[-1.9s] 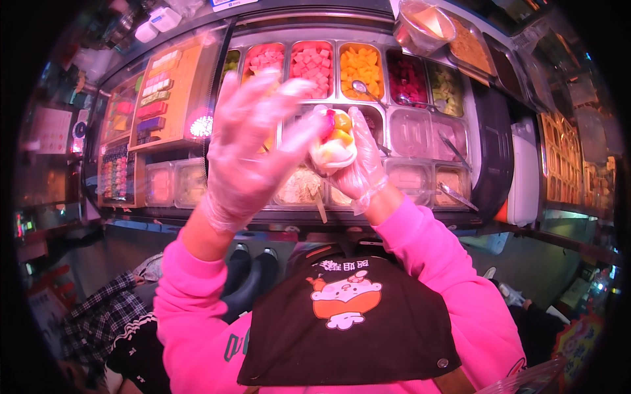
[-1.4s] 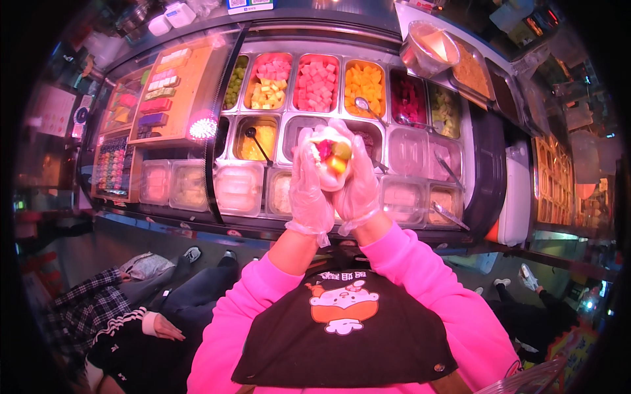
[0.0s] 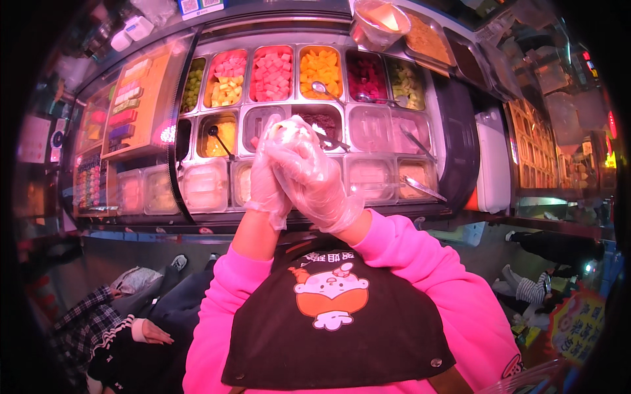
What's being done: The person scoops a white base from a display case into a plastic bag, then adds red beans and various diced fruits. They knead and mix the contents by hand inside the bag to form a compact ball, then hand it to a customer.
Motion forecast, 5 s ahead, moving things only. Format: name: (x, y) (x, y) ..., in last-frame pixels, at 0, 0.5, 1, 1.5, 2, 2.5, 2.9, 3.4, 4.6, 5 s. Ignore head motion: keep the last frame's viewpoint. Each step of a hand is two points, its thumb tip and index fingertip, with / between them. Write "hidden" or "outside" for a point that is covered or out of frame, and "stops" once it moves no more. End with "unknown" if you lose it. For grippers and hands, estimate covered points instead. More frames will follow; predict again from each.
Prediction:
white fruit-filled mochi ball: (294, 136) (311, 149) (326, 212) (293, 164) (315, 169) (334, 169) (339, 156) (344, 155) (400, 145) (413, 161)
left hand: (268, 129)/(286, 119) (295, 143)/(301, 127) (325, 192)/(334, 184) (246, 128)/(294, 118) (320, 154)/(310, 139) (340, 167)/(324, 145) (333, 140)/(324, 126) (317, 133)/(346, 133) (376, 115)/(401, 127) (388, 124)/(427, 143)
right hand: (277, 166)/(269, 146) (309, 216)/(293, 191) (313, 194)/(313, 187) (312, 135)/(305, 135) (328, 161)/(323, 148) (359, 119)/(353, 115) (358, 114)/(353, 110) (394, 134)/(385, 128) (416, 148)/(415, 145) (461, 161)/(458, 157)

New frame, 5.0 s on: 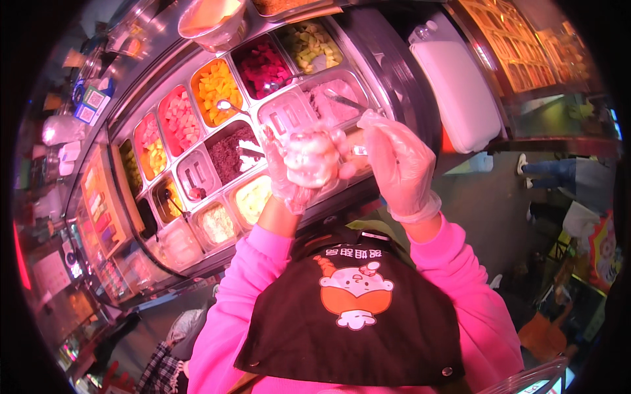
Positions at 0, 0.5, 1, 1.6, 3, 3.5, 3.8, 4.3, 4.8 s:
white fruit-filled mochi ball: (312, 160) (364, 130) (362, 100) (308, 136) (366, 198) (356, 201) (349, 191) (348, 166) (362, 69)
left hand: (256, 139)/(327, 123) (312, 116)/(357, 105) (311, 97)/(343, 84) (256, 139)/(298, 107) (320, 231)/(345, 184) (311, 230)/(331, 184) (302, 224)/(309, 175) (316, 206)/(315, 148) (344, 116)/(321, 83)
right hand: (367, 134)/(365, 128) (390, 125)/(379, 96) (385, 84)/(369, 65) (330, 56)/(319, 42) (315, 7)/(308, 8) (376, 99)/(354, 103) (366, 147)/(337, 175) (347, 122)/(325, 143) (354, 25)/(330, 48)

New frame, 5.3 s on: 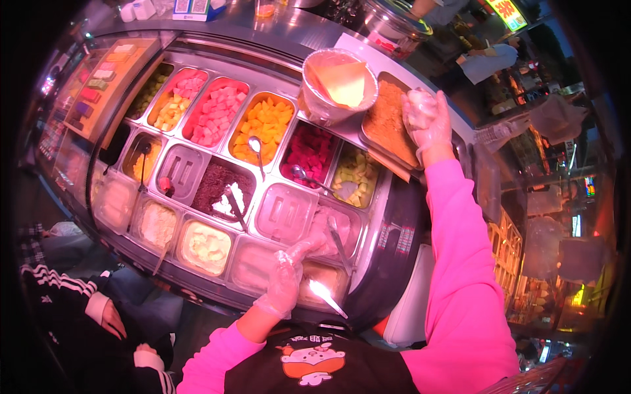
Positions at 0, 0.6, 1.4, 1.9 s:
white fruit-filled mochi ball: (419, 109) (426, 125) (389, 122) (397, 119)
left hand: (278, 263)/(319, 242) (311, 276)/(336, 262) (255, 259)/(293, 253) (214, 269)/(236, 261)
right hand: (439, 91)/(419, 91) (448, 109)/(425, 106) (381, 100)/(401, 90) (396, 88)/(405, 98)

